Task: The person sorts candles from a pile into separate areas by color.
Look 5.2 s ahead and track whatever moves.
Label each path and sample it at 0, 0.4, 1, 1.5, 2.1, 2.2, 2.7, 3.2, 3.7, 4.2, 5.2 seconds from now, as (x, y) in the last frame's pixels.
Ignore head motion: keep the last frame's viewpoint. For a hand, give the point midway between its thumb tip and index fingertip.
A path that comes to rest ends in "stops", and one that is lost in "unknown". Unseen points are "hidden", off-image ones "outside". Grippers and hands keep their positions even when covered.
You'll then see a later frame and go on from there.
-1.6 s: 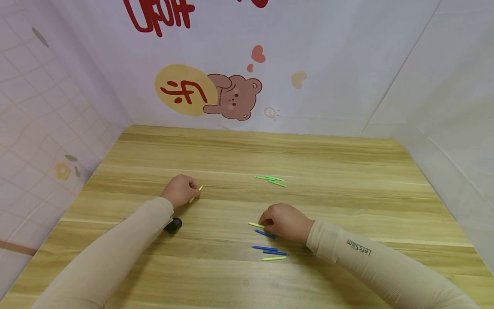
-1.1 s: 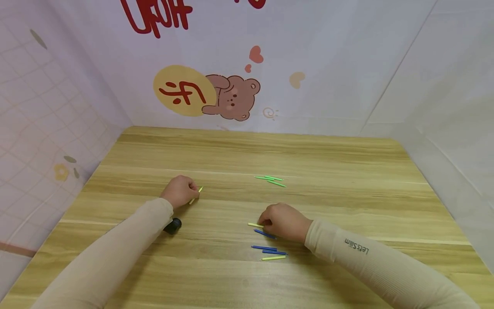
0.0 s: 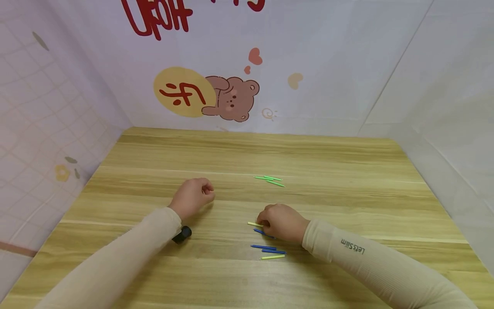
yellow candle: (258, 225) (257, 225) (259, 221) (258, 214) (251, 208) (249, 206) (238, 202) (228, 197) (215, 194) (205, 193) (196, 196)
left hand: (212, 195) (216, 200) (223, 208) (224, 213) (216, 212) (210, 208) (194, 199) (191, 198) (184, 197) (178, 197) (177, 199)
right hand: (265, 228) (266, 228) (267, 223) (265, 217) (258, 210) (256, 208) (246, 204) (235, 199) (223, 195) (214, 194) (207, 196)

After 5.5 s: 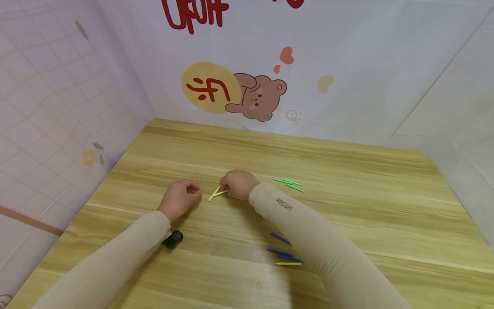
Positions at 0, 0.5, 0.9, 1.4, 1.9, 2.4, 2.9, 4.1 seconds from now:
left hand: (199, 194) (206, 195) (228, 202) (245, 214) (258, 226) (266, 232) (273, 243) (284, 265)
right hand: (228, 193) (229, 192) (237, 191) (254, 198) (273, 211) (283, 222) (286, 232) (286, 237)

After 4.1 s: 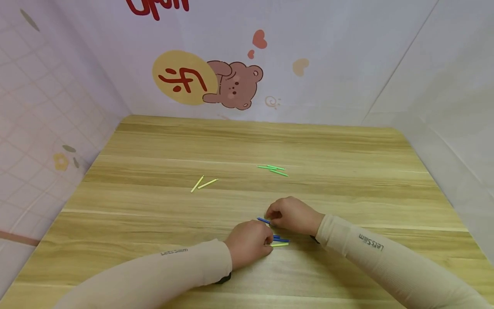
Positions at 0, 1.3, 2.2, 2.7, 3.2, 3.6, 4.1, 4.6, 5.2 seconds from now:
yellow candle: (277, 245) (277, 249) (276, 253) (264, 227) (247, 201) (222, 180) (201, 174) (193, 173) (192, 176)
left hand: (269, 250) (266, 253) (267, 252) (255, 230) (238, 206) (214, 187) (193, 179) (186, 177) (183, 181)

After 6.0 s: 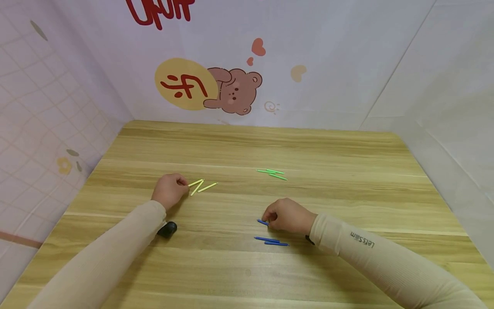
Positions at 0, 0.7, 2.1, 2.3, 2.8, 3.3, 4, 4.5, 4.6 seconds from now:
blue candle: (266, 223) (266, 223) (266, 223) (266, 223) (267, 223) (269, 218) (286, 204) (303, 199) (307, 199)
left hand: (187, 188) (188, 189) (245, 210) (250, 218) (258, 229) (263, 235) (263, 239) stops
right hand: (268, 227) (269, 227) (269, 225) (269, 225) (269, 224) (272, 220) (290, 205) (307, 202) (310, 201)

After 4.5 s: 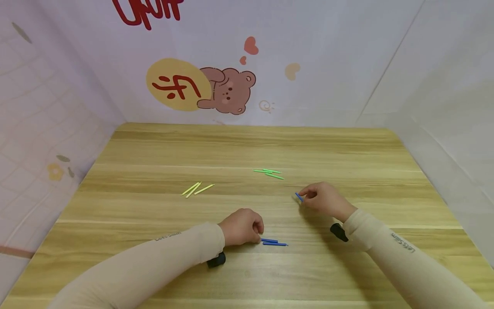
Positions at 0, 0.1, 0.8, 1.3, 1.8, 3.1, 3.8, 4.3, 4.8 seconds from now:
blue candle: (300, 198) (303, 198) (315, 199) stops
right hand: (304, 201) (307, 200) (318, 202) stops

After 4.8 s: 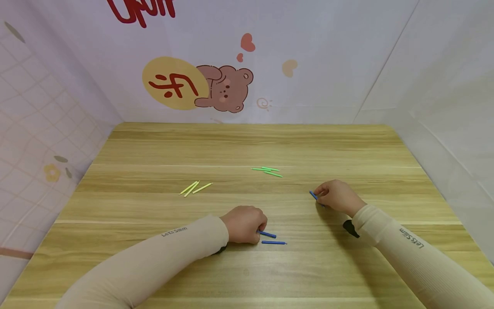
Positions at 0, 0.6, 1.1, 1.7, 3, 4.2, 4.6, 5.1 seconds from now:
blue candle: (266, 233) (270, 219) (278, 203) (294, 194) (310, 194) stops
left hand: (256, 235) (265, 224) (274, 208) (290, 197) (305, 193) (310, 195) (310, 195) (309, 191)

